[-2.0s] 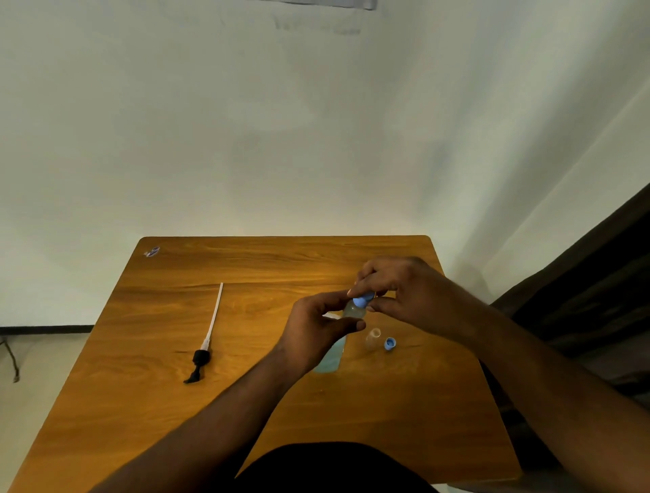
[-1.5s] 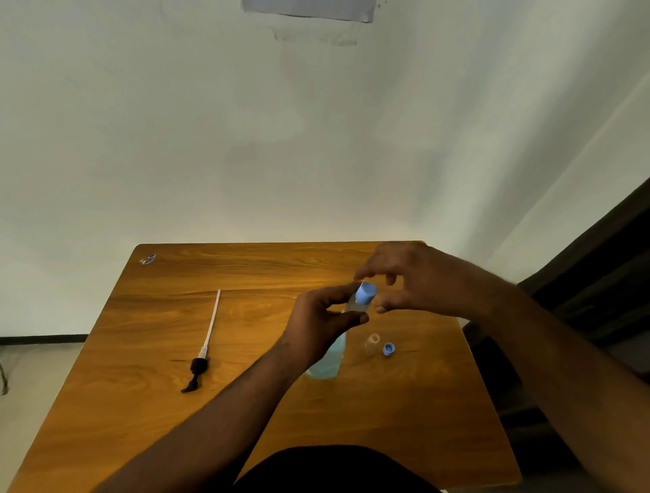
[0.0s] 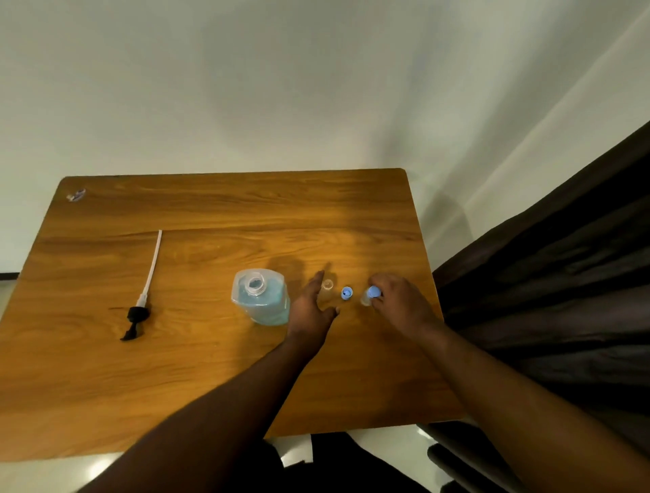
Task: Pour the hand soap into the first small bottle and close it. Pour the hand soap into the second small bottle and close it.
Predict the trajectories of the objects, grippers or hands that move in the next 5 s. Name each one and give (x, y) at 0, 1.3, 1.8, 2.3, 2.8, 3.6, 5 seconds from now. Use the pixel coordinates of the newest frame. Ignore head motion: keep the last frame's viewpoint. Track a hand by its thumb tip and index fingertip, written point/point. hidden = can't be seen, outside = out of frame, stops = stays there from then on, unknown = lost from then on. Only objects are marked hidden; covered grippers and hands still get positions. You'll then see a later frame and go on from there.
large clear bottle of blue hand soap: (262, 298) (262, 298) (232, 285) (195, 228) (219, 187) (227, 162) (223, 147)
small clear bottle: (368, 299) (339, 308) stops
small clear bottle: (326, 291) (229, 339) (163, 314) (142, 287) (145, 274) (153, 271) (160, 271)
small blue bottle cap: (374, 293) (338, 304) stops
left hand: (337, 309)/(319, 269) (241, 344)/(246, 331) (172, 325)/(168, 284) (147, 300)/(148, 247) (153, 284)/(151, 227) (155, 285)/(159, 224) (159, 278)/(162, 217)
right hand: (372, 295)/(367, 283) (245, 335)/(266, 266) (207, 313)/(222, 259) (182, 263)/(154, 192) (208, 238)/(156, 169) (220, 223)/(160, 161) (222, 211)/(154, 152)

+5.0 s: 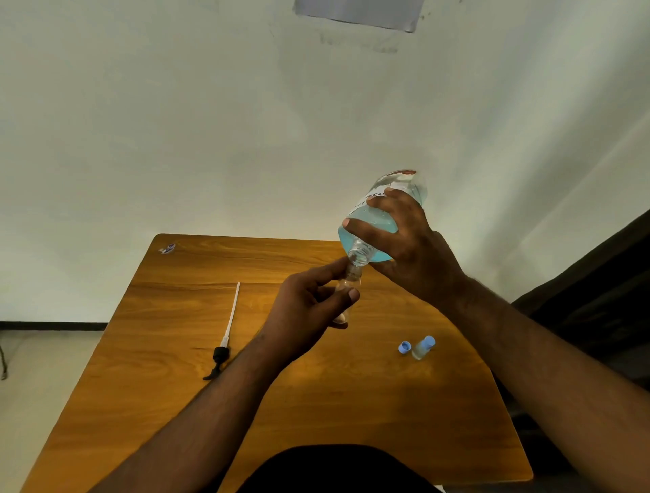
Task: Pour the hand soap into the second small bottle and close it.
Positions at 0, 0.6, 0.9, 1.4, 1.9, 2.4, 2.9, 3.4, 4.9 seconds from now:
large clear bottle of blue hand soap: (381, 217) (381, 215) (382, 216) (385, 218) (385, 218) (385, 217) (386, 218) (387, 216) (352, 327)
small clear bottle: (346, 291) (347, 291) (348, 294) (349, 294) (349, 293) (350, 293) (350, 293) (351, 291) (336, 323)
left hand: (353, 293)/(350, 255) (354, 293)/(350, 255) (355, 295)/(352, 257) (358, 297)/(351, 248) (359, 296)/(350, 247) (359, 296)/(351, 248) (359, 295)/(352, 247) (360, 294)/(355, 247) (342, 327)/(335, 306)
right hand: (370, 257)/(352, 216) (369, 255)/(351, 215) (371, 258)/(351, 218) (374, 259)/(355, 221) (376, 260)/(355, 220) (375, 260)/(355, 221) (375, 259)/(356, 220) (376, 259)/(358, 220) (331, 350)/(336, 306)

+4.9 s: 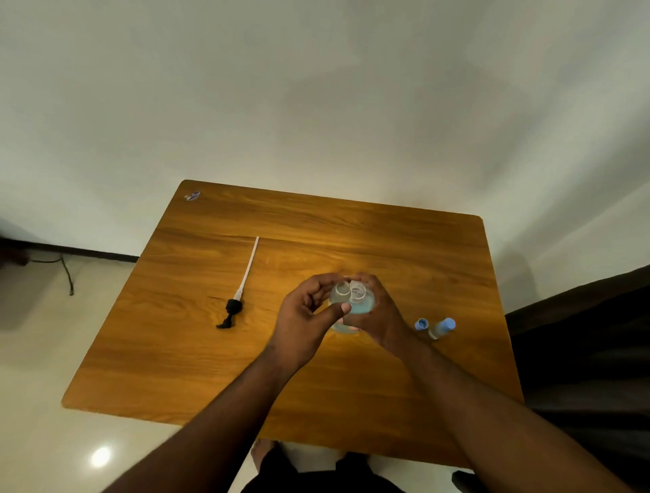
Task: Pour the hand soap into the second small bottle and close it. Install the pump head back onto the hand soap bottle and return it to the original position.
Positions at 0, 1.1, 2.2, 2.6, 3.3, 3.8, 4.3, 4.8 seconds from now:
small clear bottle: (340, 298) (397, 294) (468, 301) (462, 297) (450, 310) (420, 322) (411, 324) (411, 324)
small blue bottle cap: (421, 324) hidden (523, 304) (512, 300) (472, 304) (429, 315) (419, 317) (419, 317)
left hand: (346, 303)/(342, 279) (411, 306)/(403, 283) (484, 318)/(491, 286) (477, 318)/(467, 257) (466, 324)/(457, 271) (414, 346)/(403, 303) (382, 354)/(379, 327) (262, 352)/(262, 328)
right hand: (335, 321)/(348, 277) (419, 326)/(415, 327) (505, 305)/(492, 290) (498, 311)/(493, 297) (466, 309)/(466, 300) (428, 318)/(425, 310) (418, 319)/(411, 296) (281, 354)/(280, 342)

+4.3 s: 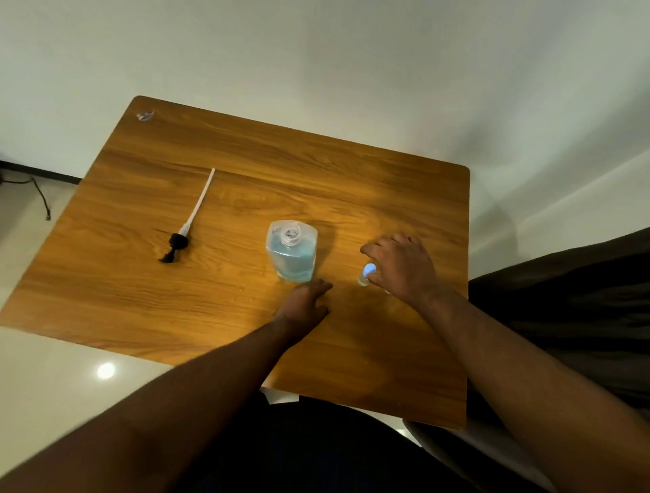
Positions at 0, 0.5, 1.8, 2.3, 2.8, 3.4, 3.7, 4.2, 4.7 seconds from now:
black pump head with white tube: (185, 230) (185, 230) (217, 152) (336, 145) (300, 222) (306, 233) stops
left hand: (327, 306)/(329, 279) (201, 293)/(206, 270) (205, 236)/(209, 218) (291, 253)/(291, 215) stops
right hand: (366, 274)/(362, 249) (210, 296)/(214, 285) (178, 159)/(173, 119) (297, 139)/(328, 83) (280, 237)/(282, 211) (289, 243)/(292, 218) (291, 248)/(287, 222) (279, 247)/(295, 222) (288, 246)/(299, 214)

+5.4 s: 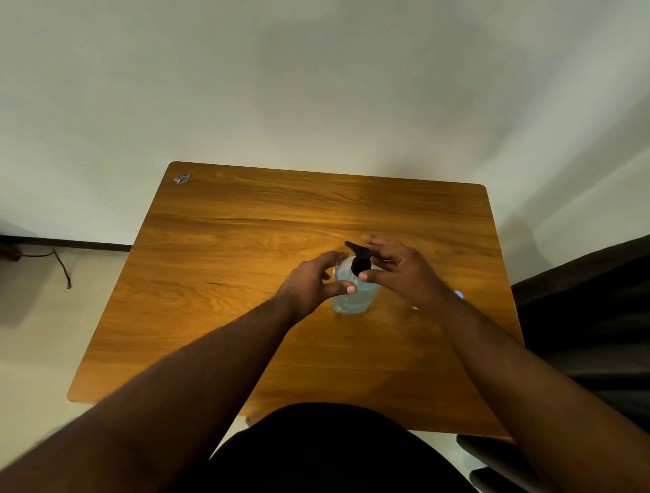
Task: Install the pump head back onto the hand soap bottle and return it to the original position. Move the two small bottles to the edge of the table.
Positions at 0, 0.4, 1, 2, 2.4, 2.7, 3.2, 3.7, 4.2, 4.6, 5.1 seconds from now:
large clear bottle of blue hand soap: (355, 290) (353, 287) (351, 287) (288, 249) (186, 169) (188, 161) (196, 162) (210, 164) stops
black pump head with white tube: (361, 262) (362, 262) (361, 264) (278, 214) (168, 131) (164, 119) (172, 118) (190, 121) (190, 121) (190, 121) hidden
small clear bottle: (447, 304) (447, 304) (447, 304) (447, 304) (447, 304) (447, 304) (447, 304) (447, 304) (447, 304) (445, 297) (470, 196)
small clear bottle: (419, 301) (419, 301) (419, 301) (419, 301) (419, 301) (419, 301) (419, 301) (419, 301) (419, 301) (416, 293) (449, 192)
small blue bottle cap: (459, 295) (459, 295) (459, 295) (459, 295) (459, 295) (459, 295) (459, 295) (459, 295) (459, 295) (455, 289) (480, 186)
small blue bottle cap: (428, 294) (428, 294) (428, 294) (428, 294) (428, 294) (428, 294) (428, 294) (428, 294) (428, 294) (423, 285) (455, 184)
left hand: (362, 287)/(350, 255) (359, 286)/(347, 252) (362, 288)/(347, 258) (242, 261)/(221, 223) (161, 220)/(149, 189) (177, 211)/(166, 180) (204, 216)/(187, 190) (295, 266)/(293, 244) (436, 319)/(424, 273) (431, 297)/(423, 280) (461, 194)/(456, 187)
right hand: (359, 276)/(356, 249) (355, 278)/(359, 260) (354, 277)/(362, 257) (276, 232)/(283, 212) (173, 150)/(180, 141) (166, 136)/(176, 127) (174, 137)/(183, 118) (325, 229)/(330, 213) (491, 297)/(468, 267) (452, 297)/(449, 290) (472, 191)/(474, 185)

